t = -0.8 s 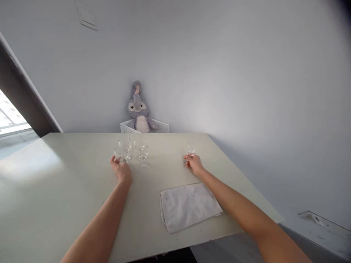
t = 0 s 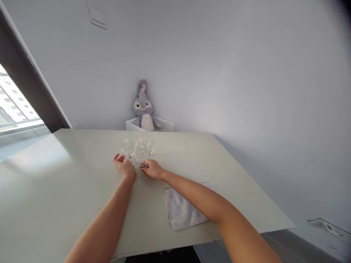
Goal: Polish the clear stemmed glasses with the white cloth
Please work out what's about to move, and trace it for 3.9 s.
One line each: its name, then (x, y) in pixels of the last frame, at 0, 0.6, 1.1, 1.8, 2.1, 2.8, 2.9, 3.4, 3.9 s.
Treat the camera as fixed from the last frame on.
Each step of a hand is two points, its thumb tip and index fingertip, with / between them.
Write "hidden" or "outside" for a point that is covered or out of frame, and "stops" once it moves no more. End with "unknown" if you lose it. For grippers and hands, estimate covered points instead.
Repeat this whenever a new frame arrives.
white cloth: (185, 210) (192, 205) (179, 159) (217, 148) (196, 152) (157, 158) (156, 158) (146, 155) (140, 154)
clear stemmed glass: (141, 158) (142, 157) (142, 157) (142, 157) (142, 157) (134, 159) (133, 158) (126, 156) (121, 151)
clear stemmed glass: (149, 150) (149, 150) (149, 150) (149, 150) (149, 150) (146, 151) (144, 150) (134, 147) (129, 144)
clear stemmed glass: (127, 151) (127, 151) (127, 151) (127, 151) (127, 151) (124, 152) (124, 152) (116, 150) (110, 148)
left hand: (127, 161)/(120, 154) (122, 161)/(114, 157) (117, 160)/(108, 158) (120, 157)/(112, 149) (124, 154)/(117, 148) (143, 163)/(119, 155) (143, 162)/(119, 154) (135, 159)/(111, 152) (131, 152)/(109, 149)
right hand: (140, 170)/(138, 166) (196, 209)/(186, 208) (177, 166)/(172, 162) (211, 146)/(210, 145) (192, 154)/(190, 152) (152, 162)/(150, 153) (149, 161)/(147, 153) (138, 160)/(136, 152) (133, 159)/(132, 151)

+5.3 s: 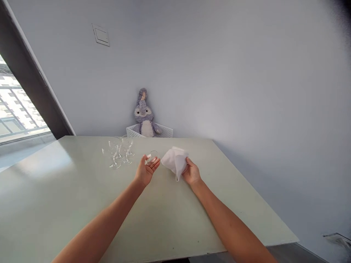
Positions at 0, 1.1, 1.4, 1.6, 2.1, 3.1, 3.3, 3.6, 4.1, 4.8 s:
white cloth: (175, 161) (162, 180) (163, 169) (161, 172) (167, 176) (166, 174) (166, 177) (164, 177) (170, 175) (168, 164)
clear stemmed glass: (152, 159) (156, 165) (154, 165) (154, 164) (158, 165) (159, 167) (159, 168) (159, 168) (164, 169) (162, 166)
left hand: (146, 156)/(149, 159) (156, 164)/(155, 159) (152, 161)/(153, 158) (154, 162)/(154, 159) (162, 171)/(165, 159) (162, 169)/(165, 161) (164, 174)/(166, 161) (161, 168)/(164, 163) (161, 173)/(162, 167) (156, 169)/(155, 168)
right hand: (187, 157)/(180, 156) (169, 170)/(167, 172) (169, 171)/(164, 166) (165, 176)/(162, 165) (170, 171)/(166, 174) (168, 173)/(163, 178) (169, 172)/(164, 177) (163, 181)/(163, 185) (170, 177)/(167, 178) (167, 182)/(163, 169)

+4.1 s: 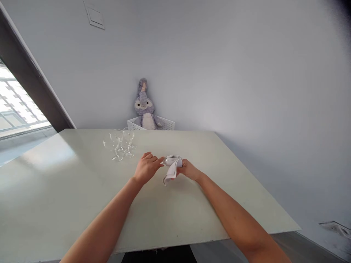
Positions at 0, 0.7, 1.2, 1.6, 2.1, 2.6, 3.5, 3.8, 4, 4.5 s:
white cloth: (172, 167) (170, 156) (177, 156) (171, 156) (159, 174) (160, 178) (160, 178) (160, 178) (156, 178) (162, 178)
clear stemmed glass: (167, 161) (164, 159) (174, 161) (166, 154) (144, 144) (177, 150) (205, 140) (202, 137) stops
left hand: (164, 165)/(165, 159) (158, 162)/(157, 161) (168, 169)/(169, 161) (161, 161)/(163, 152) (146, 153)/(148, 151) (167, 167)/(169, 157) (145, 156)/(138, 151) (131, 151)/(121, 153) (135, 150)/(121, 152) (126, 145)/(131, 146)
right hand: (173, 170)/(170, 171) (170, 175)/(166, 162) (182, 153)/(178, 154) (173, 159)/(168, 155) (162, 177)/(157, 169) (169, 157)/(168, 156) (205, 144)/(206, 142) (190, 154)/(187, 152) (156, 179)/(154, 169) (161, 175)/(162, 179)

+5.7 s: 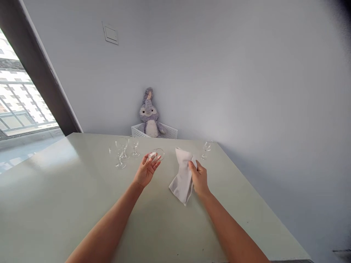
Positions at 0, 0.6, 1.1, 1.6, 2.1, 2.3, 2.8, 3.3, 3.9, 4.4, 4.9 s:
white cloth: (182, 177) (172, 175) (171, 176) (171, 177) (176, 180) (182, 180) (173, 165) (177, 164) (169, 189) (163, 180) (169, 171)
clear stemmed glass: (155, 156) (166, 169) (164, 170) (165, 170) (171, 175) (175, 177) (169, 171) (173, 170) (168, 169) (157, 163) (164, 167)
left hand: (152, 159)/(152, 155) (170, 175)/(170, 164) (165, 168)/(170, 165) (166, 168)/(170, 162) (167, 180)/(166, 178) (167, 179)/(163, 183) (163, 174)/(160, 178) (170, 173)/(171, 167) (170, 169)/(168, 160) (161, 165)/(158, 161) unknown
right hand: (190, 163)/(192, 171) (169, 182)/(168, 177) (168, 185)/(168, 181) (168, 183)/(167, 180) (179, 179)/(174, 179) (186, 181)/(184, 181) (170, 180)/(167, 173) (187, 163)/(180, 162) (173, 173)/(171, 180) (162, 192)/(159, 183) (172, 179)/(167, 171)

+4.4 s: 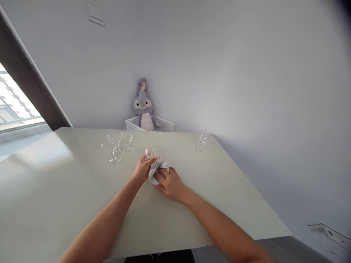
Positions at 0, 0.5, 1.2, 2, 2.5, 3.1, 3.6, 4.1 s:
white cloth: (158, 172) (164, 163) (158, 180) (163, 176) (164, 176) (156, 172) (171, 170) (169, 175)
clear stemmed glass: (151, 156) (159, 160) (172, 166) (212, 142) stops
clear stemmed glass: (129, 142) (129, 142) (129, 142) (129, 142) (129, 142) (130, 140) (144, 147) (158, 159)
right hand: (157, 185)/(154, 176) (167, 171)/(162, 164) (166, 172)/(165, 172) (208, 147)/(208, 147) (209, 153)/(210, 151) (155, 183)/(157, 172) (172, 161)/(174, 165) (176, 167)/(169, 162)

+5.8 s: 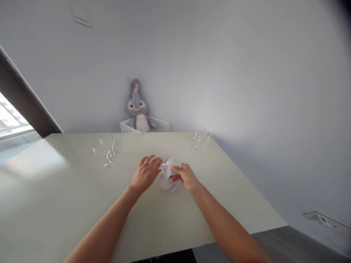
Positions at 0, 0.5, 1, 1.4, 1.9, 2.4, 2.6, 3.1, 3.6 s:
white cloth: (172, 175) (179, 158) (169, 164) (171, 159) (165, 177) (163, 168) (148, 187) (150, 195) (150, 195)
clear stemmed glass: (163, 166) (166, 163) (172, 171) (167, 165) (158, 161) (145, 157) (143, 158) (186, 152) (202, 142)
left hand: (158, 167)/(156, 163) (152, 166)/(154, 163) (164, 174)/(167, 169) (164, 171)/(167, 159) (163, 165)/(161, 157) (145, 155)/(146, 156) (142, 154)/(137, 149) (163, 167)/(155, 152) (148, 161)/(146, 156)
right hand: (172, 166)/(169, 170) (181, 164)/(179, 164) (176, 160)/(170, 165) (172, 164)/(168, 160) (164, 171)/(163, 173) (161, 176)/(160, 165) (156, 184)/(155, 183) (182, 157)/(181, 156) (200, 150)/(199, 148)

